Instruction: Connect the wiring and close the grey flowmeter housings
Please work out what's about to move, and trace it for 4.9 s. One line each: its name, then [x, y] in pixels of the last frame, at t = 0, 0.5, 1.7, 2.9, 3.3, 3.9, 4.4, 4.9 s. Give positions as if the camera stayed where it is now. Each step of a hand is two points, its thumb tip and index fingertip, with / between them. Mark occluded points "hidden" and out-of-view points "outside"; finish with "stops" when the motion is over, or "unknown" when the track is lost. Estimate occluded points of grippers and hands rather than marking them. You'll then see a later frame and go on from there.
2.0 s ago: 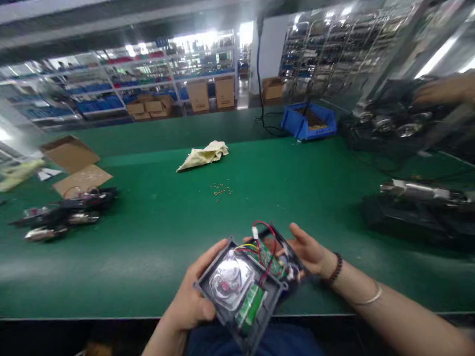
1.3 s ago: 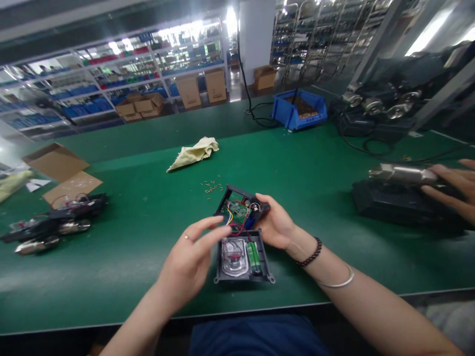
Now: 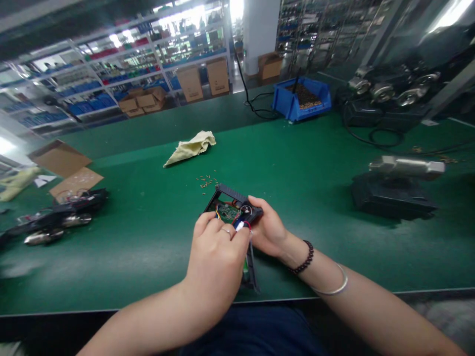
grey flowmeter with steel pipe fitting: [239, 225] [239, 220] [231, 228] [232, 228] [236, 230] [242, 243] [239, 249] [238, 262]
left hand: [244, 231]/[246, 236] [250, 228]/[243, 241] [248, 257]/[261, 253] [255, 263]/[254, 267] [246, 252]/[214, 221] [236, 264]/[243, 239] [245, 263]/[215, 248] [243, 273]/[196, 245]
right hand: [244, 199]/[229, 203] [243, 199]/[232, 205] [246, 198]/[230, 197] [247, 197]/[236, 200] [252, 199]/[236, 204] [253, 239]/[239, 219] [253, 265]/[243, 228] [245, 299]/[237, 247]

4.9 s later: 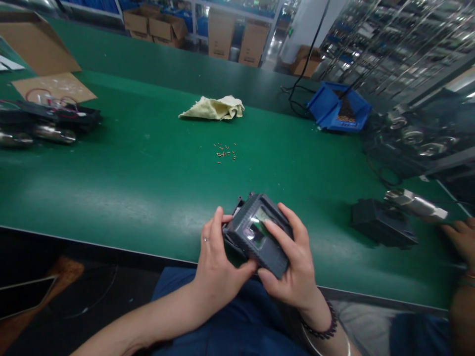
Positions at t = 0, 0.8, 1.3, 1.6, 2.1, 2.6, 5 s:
grey flowmeter with steel pipe fitting: [258, 234] [253, 232] [253, 238] [250, 256] [248, 278] [249, 283] hidden
left hand: [248, 246]/[220, 207] [255, 255]/[213, 211] [247, 264]/[214, 212] [234, 253]/[236, 225] [232, 311]/[232, 254] [243, 323]/[234, 264] unknown
right hand: [257, 268]/[267, 221] [256, 256]/[255, 217] [256, 259]/[252, 225] [252, 281]/[242, 251] [253, 313]/[246, 259] [253, 315]/[246, 259] unknown

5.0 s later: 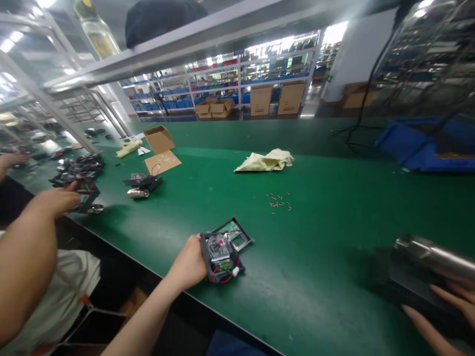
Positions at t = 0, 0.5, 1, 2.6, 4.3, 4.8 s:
grey flowmeter with steel pipe fitting: hidden [296, 312] [311, 278] [337, 292] [396, 318] [366, 304]

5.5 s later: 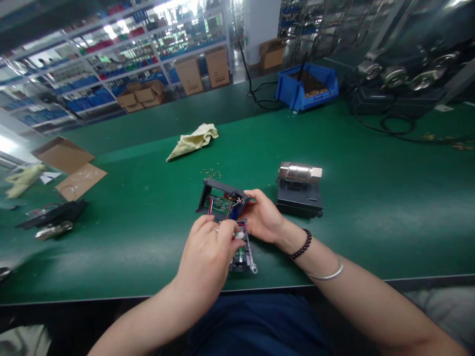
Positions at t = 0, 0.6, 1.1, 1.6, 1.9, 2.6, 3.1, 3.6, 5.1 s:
grey flowmeter with steel pipe fitting: [229, 223] [226, 223] [240, 235] [236, 247] [234, 255] [236, 254] [233, 261] stops
left hand: [239, 235]/[237, 235] [240, 243]/[246, 238] [233, 249]/[234, 232] [231, 252]/[218, 242] [238, 268]/[191, 241] [230, 283]/[212, 241] [220, 288]/[215, 242] [221, 267]/[222, 224] [225, 293]/[223, 222]
right hand: [241, 194]/[233, 201] [245, 195]/[234, 202] [260, 236]/[242, 212] [255, 270]/[244, 227] [257, 286]/[234, 243] [262, 277]/[232, 242] [264, 285]/[230, 253] [264, 287]/[239, 250] [260, 281]/[230, 248]

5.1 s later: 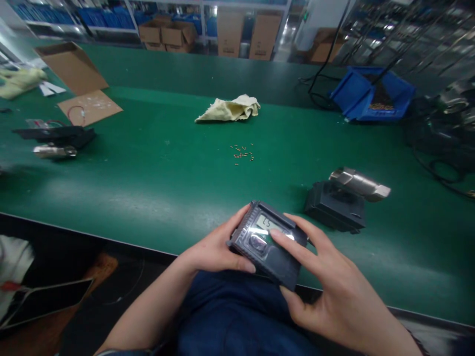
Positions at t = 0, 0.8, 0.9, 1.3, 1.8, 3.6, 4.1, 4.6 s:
grey flowmeter with steel pipe fitting: [267, 244] [269, 245] [266, 252] [262, 257] [253, 238] hidden hidden [348, 211]
left hand: [257, 274]/[251, 204] [250, 239]/[252, 212] [256, 244]/[253, 216] [242, 272]/[235, 212] [238, 254]/[246, 236] [123, 145]/[117, 134] [80, 142]/[79, 145] unknown
right hand: [293, 274]/[274, 234] [292, 279]/[271, 239] [289, 287]/[269, 246] [271, 282]/[266, 236] [284, 256]/[265, 241] unknown

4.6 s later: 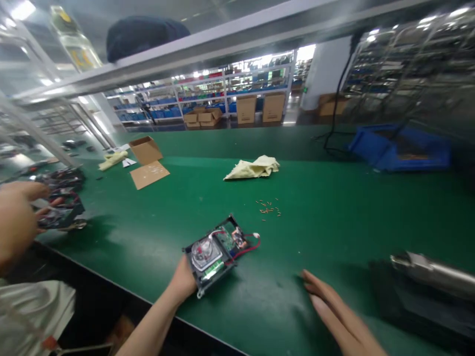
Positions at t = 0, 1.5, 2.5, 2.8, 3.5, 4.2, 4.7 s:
grey flowmeter with steel pipe fitting: hidden [343, 311] [362, 313] [362, 319] [356, 312] [348, 292] [341, 283]

